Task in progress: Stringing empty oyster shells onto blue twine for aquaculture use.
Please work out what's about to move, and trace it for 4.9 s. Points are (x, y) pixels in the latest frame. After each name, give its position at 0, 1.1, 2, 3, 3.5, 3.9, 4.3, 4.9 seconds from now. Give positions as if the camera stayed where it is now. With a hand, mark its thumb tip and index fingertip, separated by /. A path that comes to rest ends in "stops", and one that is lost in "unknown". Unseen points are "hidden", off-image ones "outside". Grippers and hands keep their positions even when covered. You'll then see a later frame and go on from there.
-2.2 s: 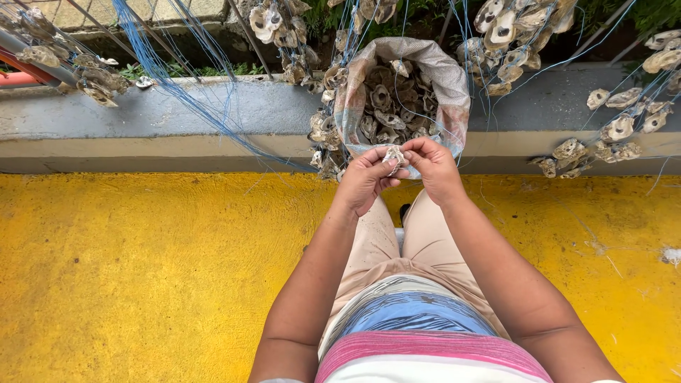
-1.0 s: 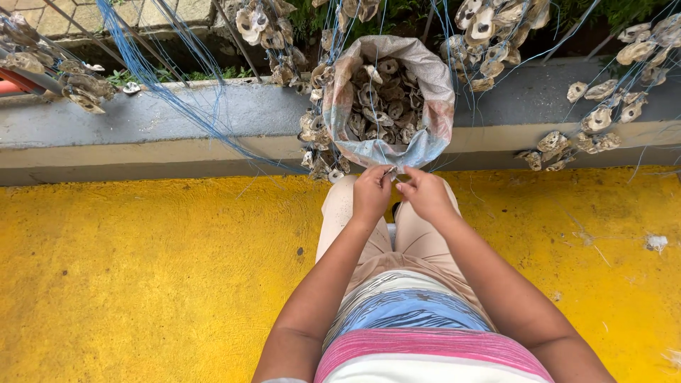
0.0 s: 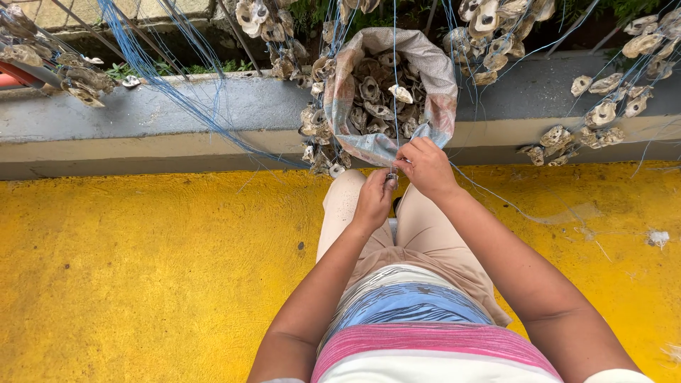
oyster shell: (392, 178) (398, 173) (400, 177) (377, 168) (379, 157) (380, 148) (374, 155) (374, 183)
blue twine strand: (397, 130) (407, 129) (412, 133) (371, 124) (398, 123) (378, 108) (374, 113) (366, 130)
left hand: (390, 181)/(393, 172) (393, 163)/(388, 163) (398, 170)/(397, 172) (375, 160)/(378, 162) (391, 143)/(397, 146) (369, 124)/(377, 128) (366, 132)/(372, 138) (362, 155)/(367, 159)
right hand: (397, 165)/(401, 160) (401, 159)/(399, 157) (415, 183)/(419, 186) (437, 197)/(439, 168) (397, 171)/(393, 164) (399, 162)/(398, 158) (405, 162)/(403, 162) (400, 172)/(400, 187)

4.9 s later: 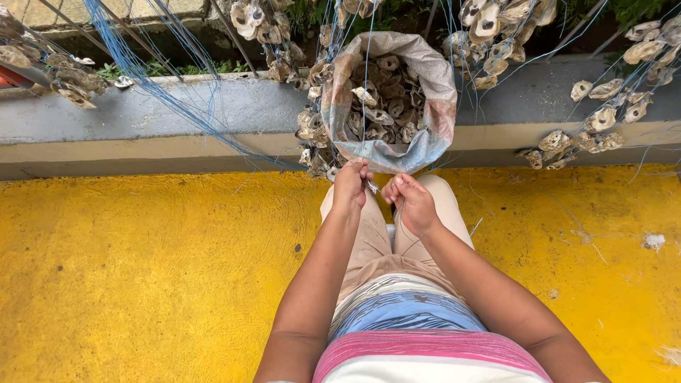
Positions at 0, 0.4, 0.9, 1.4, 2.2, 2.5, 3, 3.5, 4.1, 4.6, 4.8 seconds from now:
oyster shell: (371, 185) (338, 171) (303, 136) hidden hidden hidden hidden hidden hidden hidden hidden
oyster shell: hidden hidden hidden hidden hidden (365, 132) (361, 137) (365, 140) (388, 177) (396, 205) (388, 204)
blue twine strand: (363, 133) (363, 179) (393, 145) (491, 138) (467, 136) (415, 125) (385, 150) (387, 154) (397, 158) (404, 173) (392, 174)
left hand: (359, 157)/(364, 161) (324, 145)/(331, 150) (275, 119)/(282, 122) (399, 61)/(397, 64) (370, 122)/(368, 115) (354, 130)/(360, 121) (359, 146)/(354, 126) (366, 151)/(359, 129) (385, 166)/(376, 156) (395, 199)/(389, 194) (389, 199)/(383, 194)
right hand: (398, 177)/(397, 191) (396, 181)/(395, 191) (487, 157)/(488, 158) (544, 150)/(535, 143) (487, 137)/(488, 130) (430, 140)/(430, 137) (401, 160)/(402, 157) (401, 161)/(400, 159) (395, 171)/(390, 166) (399, 195)/(396, 187) (424, 190)/(416, 189)

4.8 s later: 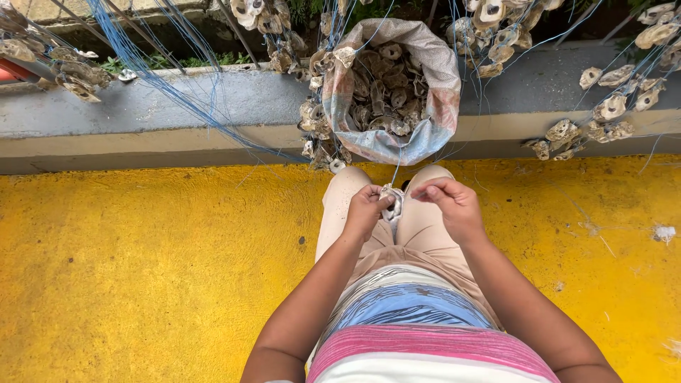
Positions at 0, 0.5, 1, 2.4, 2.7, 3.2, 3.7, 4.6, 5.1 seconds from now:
oyster shell: (392, 202) (389, 194) (391, 193) (377, 193) (386, 200) (381, 201) (380, 193) (388, 199) (389, 201)
blue twine strand: (396, 172) (393, 170) (399, 169) (379, 164) (393, 167) (389, 165) (388, 164) (396, 159) (394, 158)
left hand: (392, 196)/(387, 192) (388, 192)/(387, 178) (393, 195)/(395, 184) (373, 178)/(377, 180) (381, 182)/(385, 184) (373, 181)/(379, 184) (379, 180)/(381, 177) (385, 182)/(388, 174) (385, 185)/(388, 176)
right hand: (427, 189)/(420, 188) (472, 181)/(509, 159) (395, 216)/(389, 203) (431, 182)/(428, 176) (421, 169)/(418, 161) (378, 147)/(382, 141) (408, 172)/(399, 165) (433, 159)/(436, 146) (411, 148)/(412, 148)

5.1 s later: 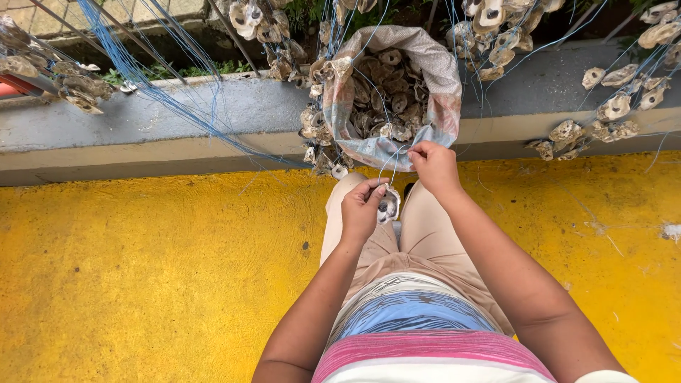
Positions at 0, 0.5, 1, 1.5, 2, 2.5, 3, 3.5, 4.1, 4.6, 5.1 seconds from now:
oyster shell: (388, 204) (384, 203) (388, 199) (390, 199) (388, 201) (394, 206) (392, 212) (386, 201) (383, 196) (394, 202) (385, 225)
blue twine strand: (392, 162) (391, 167) (391, 167) (389, 165) (388, 161) (398, 166) (392, 179) (377, 165) (357, 161) (373, 164) (391, 162)
left hand: (383, 189)/(386, 179) (378, 186)/(377, 180) (382, 184)/(381, 177) (384, 182)/(388, 175) (383, 182)/(386, 175) (388, 189)/(392, 183) (395, 194)/(404, 186) (383, 180)/(391, 178) (358, 168)/(366, 177) (370, 183)/(377, 186) (380, 186)/(382, 183)
right hand: (409, 150)/(410, 151) (420, 168)/(418, 169) (417, 163)/(414, 163) (399, 167)/(408, 158) (387, 198)/(387, 176) (429, 201)/(420, 191) (434, 238)/(422, 235) (400, 205)/(392, 192) (399, 200)/(399, 199) (425, 157)/(411, 169) (389, 182)/(378, 180)

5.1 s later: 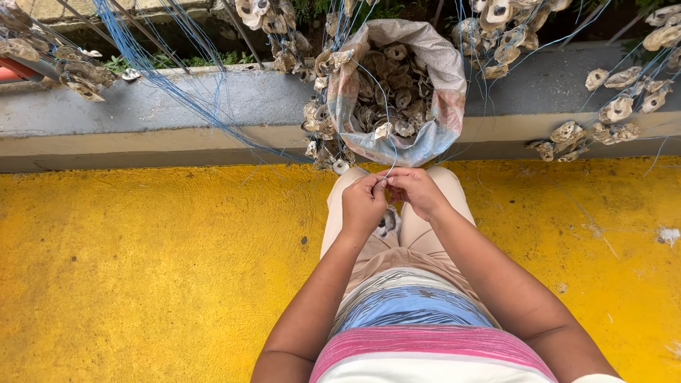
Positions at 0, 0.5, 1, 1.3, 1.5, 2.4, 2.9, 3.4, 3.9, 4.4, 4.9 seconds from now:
oyster shell: (386, 220) (377, 211) (390, 211) (376, 192) (381, 189) (400, 200) (391, 198) (303, 153) hidden hidden hidden
blue twine strand: (394, 157) (386, 162) (366, 168) (387, 165) (398, 165) (405, 175) (403, 177) (291, 196) hidden hidden hidden
bundle of blue twine: (461, 21) (461, 21) (461, 21) (461, 21) (461, 21) (461, 21) (461, 21) (461, 21) (461, 21) (461, 21) outside
left hand: (382, 181)/(384, 178) (379, 181)/(382, 184) (381, 183)/(387, 180) (364, 185)/(370, 185) (352, 189)/(359, 192) (389, 213)/(387, 224) (382, 215)/(382, 228) (279, 225)/(276, 244) (311, 134)/(308, 128) outside outside
right hand: (391, 178)/(380, 175) (392, 187)/(388, 183) (392, 185)/(386, 177) (406, 152)/(398, 156) (420, 144)/(409, 146) (402, 135)/(406, 144) (404, 133)/(409, 143) (364, 175)/(354, 171) (418, 157)/(404, 146) outside outside

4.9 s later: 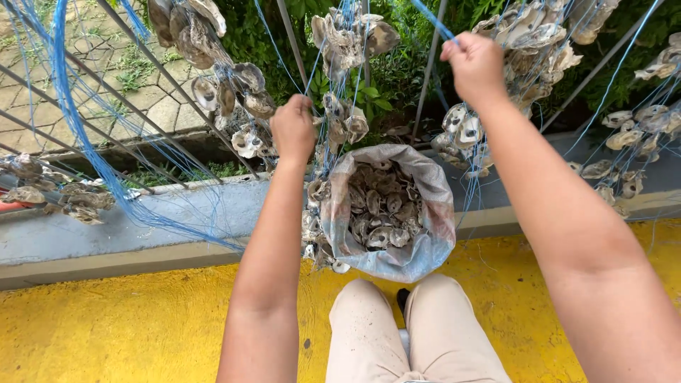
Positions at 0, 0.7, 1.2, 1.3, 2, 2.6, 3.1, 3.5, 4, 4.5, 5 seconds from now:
oyster shell: hidden hidden hidden hidden hidden hidden hidden hidden hidden (392, 201) (380, 248)
bundle of blue twine: (438, 27) (436, 52) (437, 140) (440, 158) (516, 167) (419, 151) stops
blue twine strand: hidden (422, 57) (357, 298) (317, 310) (230, 367) (375, 278) (394, 287) (470, 274) (490, 266) (426, 233) (430, 244)
left hand: (300, 101)/(306, 102) (419, 69)/(426, 54) (311, 265)/(320, 267) (283, 285)/(291, 286) (123, 298)/(134, 296) (308, 290)/(308, 291) (356, 292)/(360, 291) (367, 245)/(371, 243) (402, 225)/(399, 223) (391, 207)/(389, 203) (379, 248)/(384, 233)
right hand: (450, 45)/(443, 53) (440, 71)/(438, 83) (446, 176)/(451, 176) (451, 210)/(457, 209) (541, 227)/(551, 227) (451, 272)/(445, 269) (435, 294)/(428, 283) (420, 284)/(408, 270) (414, 303)/(402, 276) (455, 262)/(451, 252) (465, 255)/(461, 250)

